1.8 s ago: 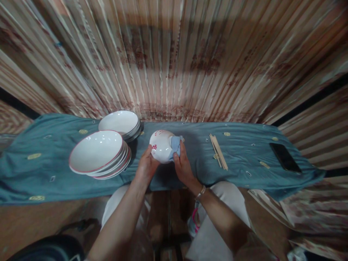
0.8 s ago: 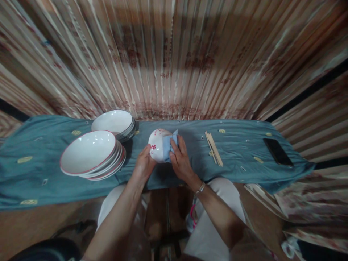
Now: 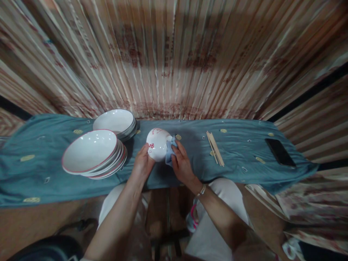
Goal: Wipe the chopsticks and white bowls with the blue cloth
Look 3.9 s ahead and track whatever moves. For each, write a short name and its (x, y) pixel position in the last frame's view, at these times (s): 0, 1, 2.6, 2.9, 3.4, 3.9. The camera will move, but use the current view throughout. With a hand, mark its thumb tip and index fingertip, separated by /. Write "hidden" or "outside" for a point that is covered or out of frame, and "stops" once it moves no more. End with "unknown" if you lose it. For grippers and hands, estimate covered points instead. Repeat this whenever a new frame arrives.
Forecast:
white bowl with red markings: (158, 144) (167, 149) (179, 143) (192, 133) (196, 126) (197, 127)
blue cloth: (170, 149) (167, 147) (184, 157) (192, 149) (203, 140) (203, 142)
left hand: (150, 141)/(154, 137) (164, 148)/(165, 146) (182, 152)/(183, 149) (195, 146)/(200, 144) (198, 139)/(202, 138) (199, 139)/(203, 138)
right hand: (172, 155)/(170, 145) (167, 154)/(165, 140) (176, 151)/(176, 150) unknown

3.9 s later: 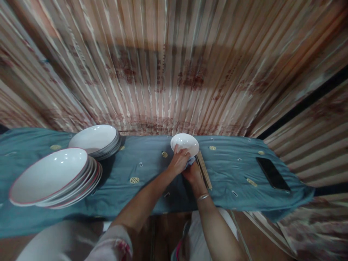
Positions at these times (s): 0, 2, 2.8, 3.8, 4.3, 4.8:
blue cloth: (191, 161) (100, 170) (144, 182) (152, 179) (145, 176) (157, 172)
white bowl with red rim: (49, 176) (50, 182) (151, 173) (154, 177) stops
left hand: (186, 158)/(191, 156) outside (135, 169)/(140, 161) (138, 167)/(146, 163) stops
right hand: (186, 156)/(185, 153) (90, 178)/(94, 163) (150, 186)/(142, 184) (155, 185)/(153, 183) (146, 186)/(140, 170) (156, 178)/(156, 177)

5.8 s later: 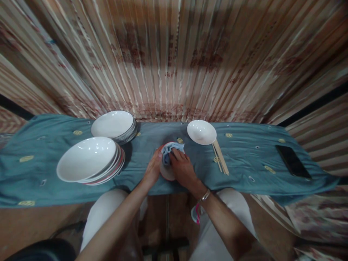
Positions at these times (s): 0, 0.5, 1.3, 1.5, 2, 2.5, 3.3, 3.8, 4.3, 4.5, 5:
blue cloth: (171, 152) (165, 169) (172, 148) (175, 152) (171, 168) (164, 173) (171, 144) (180, 148) (181, 163) (175, 169) (163, 171)
right hand: (171, 162)/(168, 154) (168, 173)/(164, 172) (172, 160)/(169, 150) (174, 162)/(171, 153) (174, 173)/(171, 173) (165, 174)/(160, 171) (171, 161)/(167, 144) (180, 161)/(174, 150) (181, 172)/(177, 168) (178, 177)/(173, 175) (164, 171)/(159, 164)

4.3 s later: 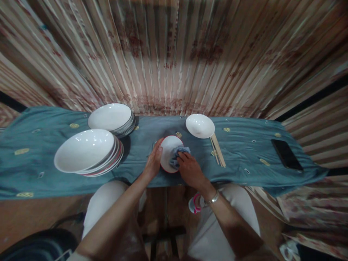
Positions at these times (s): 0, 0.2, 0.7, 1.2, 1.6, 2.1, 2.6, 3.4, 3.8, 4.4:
blue cloth: (179, 156) (173, 162) (162, 163) (166, 147) (170, 153) (166, 166) (164, 157) (172, 160) (165, 169) (165, 150)
right hand: (179, 165)/(175, 161) (176, 169)/(171, 168) (162, 164)/(158, 157) (166, 152)/(163, 143) (173, 155)/(170, 152) (168, 166)/(163, 165) (166, 164)/(159, 148) (173, 164)/(171, 165) (167, 169)/(160, 167) (166, 159)/(161, 145)

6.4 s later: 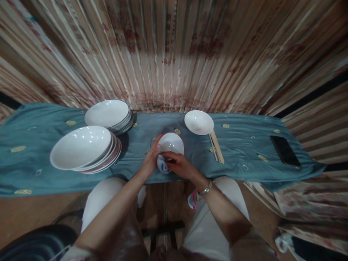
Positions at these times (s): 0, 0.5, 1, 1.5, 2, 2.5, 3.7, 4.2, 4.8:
blue cloth: (163, 165) (163, 144) (171, 141) (180, 151) (166, 166) (160, 161) (175, 168) (198, 147) (199, 137)
right hand: (161, 165)/(156, 159) (165, 153)/(159, 140) (176, 146)/(171, 134) (184, 155)/(178, 153) (171, 169)/(165, 166) (161, 159)/(157, 156) (174, 168)/(172, 170) (202, 140)/(193, 144) (204, 136)/(198, 134)

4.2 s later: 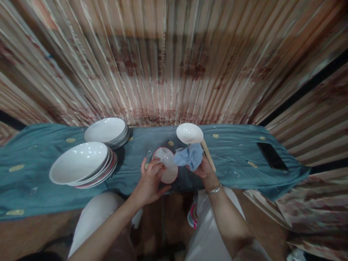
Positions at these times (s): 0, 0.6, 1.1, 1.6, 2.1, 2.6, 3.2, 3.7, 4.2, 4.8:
blue cloth: (189, 157) (190, 148) (160, 154) (163, 145) (152, 150) (169, 150) (161, 144) (146, 149) (154, 147) (150, 146)
white bowl with red rim: (165, 165) (159, 160) (156, 159) (155, 156) (155, 155) (155, 156) (152, 156) (146, 157) stops
left hand: (169, 185)/(169, 171) (164, 164)/(161, 170) (148, 153)/(152, 153) (145, 154)/(152, 153) (147, 157)/(152, 155) (141, 155)/(148, 156) (141, 158)/(141, 154) (138, 158)/(140, 156) (138, 158)/(140, 159) (141, 157)/(143, 157)
right hand: (192, 150)/(184, 154) (193, 146)/(188, 145) (164, 167)/(155, 155) (164, 152)/(163, 140) (150, 168)/(143, 156) (169, 148)/(165, 143) (164, 146)/(159, 139) (145, 162)/(139, 148) (156, 154)/(154, 142) (150, 160)/(146, 145)

